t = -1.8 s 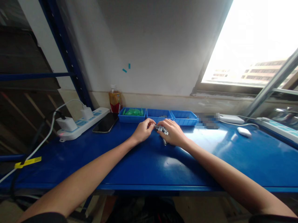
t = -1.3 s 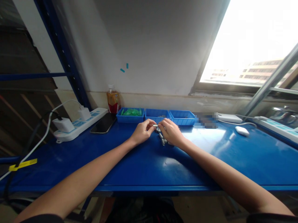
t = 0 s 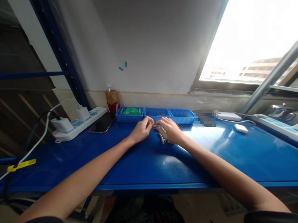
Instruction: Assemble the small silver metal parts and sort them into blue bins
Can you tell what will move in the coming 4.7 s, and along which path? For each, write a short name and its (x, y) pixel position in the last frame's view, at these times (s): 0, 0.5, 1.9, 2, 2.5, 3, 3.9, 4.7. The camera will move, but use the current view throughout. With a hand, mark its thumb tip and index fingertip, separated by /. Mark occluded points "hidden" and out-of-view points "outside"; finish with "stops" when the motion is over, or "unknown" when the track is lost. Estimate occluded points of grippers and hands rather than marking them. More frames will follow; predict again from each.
small silver metal cylinder: hidden hidden hidden hidden (159, 137) (154, 131) hidden hidden
left hand: (154, 124)/(154, 124) (155, 122)/(155, 126) (155, 123)/(156, 124) (155, 122)/(155, 127) (159, 138)/(159, 136) (152, 128)/(152, 129) (160, 133)/(160, 129) (159, 126)/(159, 124)
right hand: (156, 128)/(155, 126) (157, 127)/(156, 123) (156, 127)/(156, 123) (156, 127)/(156, 124) (165, 115)/(167, 112) (154, 133)/(154, 132) (166, 112)/(168, 112) (160, 125)/(160, 127)

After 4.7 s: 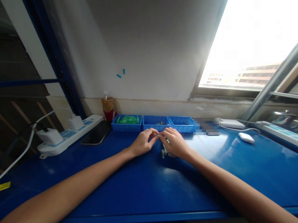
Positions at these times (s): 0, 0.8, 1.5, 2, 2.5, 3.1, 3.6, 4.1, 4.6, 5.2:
left hand: (159, 137)/(159, 135) (154, 139)/(157, 135) (158, 136)/(158, 134) (156, 131)/(155, 140) (156, 138)/(155, 137) (158, 138)/(155, 137) (160, 136)/(161, 134) (158, 134)/(159, 142) (160, 142)/(159, 141) (170, 140)/(168, 136)
right hand: (160, 136)/(160, 138) (163, 130)/(163, 127) (159, 136)/(159, 136) (159, 135)/(158, 134) (170, 125)/(169, 122) (168, 136)/(163, 131) (162, 137)/(163, 140) (162, 139)/(161, 138) (167, 130)/(167, 129) (175, 134)/(172, 133)

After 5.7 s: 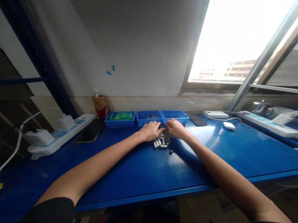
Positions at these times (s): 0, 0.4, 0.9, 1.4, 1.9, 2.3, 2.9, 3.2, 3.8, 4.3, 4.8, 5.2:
pile of small silver metal parts: (162, 139) (163, 142) (156, 146) (152, 146) (149, 148) stops
small silver metal cylinder: hidden hidden hidden hidden hidden hidden (141, 141) (140, 140) (144, 132) (144, 135) hidden hidden
small silver metal cylinder: hidden hidden hidden hidden hidden hidden (141, 145) (141, 145) (141, 145) (141, 145) (142, 144) (145, 137)
left hand: (165, 129)/(162, 125) (164, 132)/(160, 131) (149, 147)/(151, 135) (142, 138)/(143, 136) (144, 134)/(146, 139) (146, 137)/(146, 136) (141, 137)/(140, 137) (138, 141)/(140, 140) (144, 138)/(146, 131) (142, 134)/(142, 139) (142, 144)/(140, 143) (145, 139)/(145, 138)
right hand: (167, 124)/(165, 128) (162, 122)/(161, 130) (152, 141)/(149, 133) (148, 148)/(144, 139) (148, 139)/(147, 137) (148, 135)/(150, 140) (156, 119)/(159, 113) (152, 131)/(153, 127) (147, 135)/(148, 137) (145, 139)/(144, 135) (156, 121)/(157, 120) (144, 140)/(148, 139)

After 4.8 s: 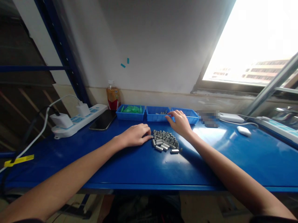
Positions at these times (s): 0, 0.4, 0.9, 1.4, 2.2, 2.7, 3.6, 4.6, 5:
small silver metal cylinder: (152, 137) (156, 131) (157, 132) (157, 131) (156, 129) (156, 129) hidden hidden hidden
left hand: (151, 137)/(149, 137) (155, 132)/(155, 132) (156, 134)/(158, 133) (156, 132)/(157, 132) (155, 131)/(157, 129) (154, 129)/(155, 132) (154, 130)/(152, 130) (154, 130)/(155, 132) (154, 136)/(157, 134)
right hand: (166, 116)/(167, 116) (154, 134)/(158, 133) (158, 129)/(167, 137) (159, 128)/(164, 137) (158, 130)/(159, 132) (158, 132)/(157, 131) (158, 136)/(156, 131) (158, 130)/(158, 129) (166, 120)/(167, 118)

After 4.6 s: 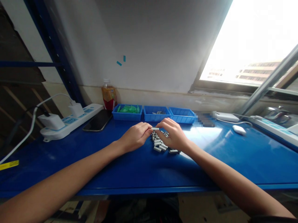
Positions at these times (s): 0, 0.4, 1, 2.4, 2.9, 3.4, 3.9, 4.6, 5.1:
left hand: (152, 131)/(153, 133) (151, 137)/(154, 135) (157, 134)/(157, 134) (150, 134)/(153, 133) (155, 129)/(155, 134) (154, 135)/(155, 131) (152, 131)/(152, 136) stops
right hand: (156, 130)/(156, 129) (164, 120)/(165, 118) (157, 133)/(152, 133) (173, 117)/(174, 115) (155, 134)/(154, 132) (155, 133)/(155, 133) (154, 132)/(154, 133) (155, 132)/(155, 136) (155, 132)/(154, 132)

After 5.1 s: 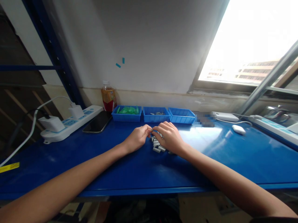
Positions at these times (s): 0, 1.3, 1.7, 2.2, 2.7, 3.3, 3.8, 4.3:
small silver metal cylinder: (152, 131) (153, 131) (153, 130) (161, 120) hidden hidden hidden hidden
small silver metal cylinder: hidden hidden hidden hidden (150, 135) (154, 131) stops
left hand: (152, 130)/(152, 136) (152, 130)/(151, 136) (154, 133)/(153, 132) (151, 131)/(156, 129) (151, 135)/(149, 134) (154, 131)/(153, 134) (152, 129)/(151, 133) (153, 130)/(154, 133)
right hand: (154, 132)/(153, 132) (154, 132)/(154, 133) (155, 130)/(156, 135) (163, 121)/(161, 121) (164, 123)/(164, 121) (156, 133)/(154, 133) (155, 134)/(153, 130) (155, 131)/(154, 132)

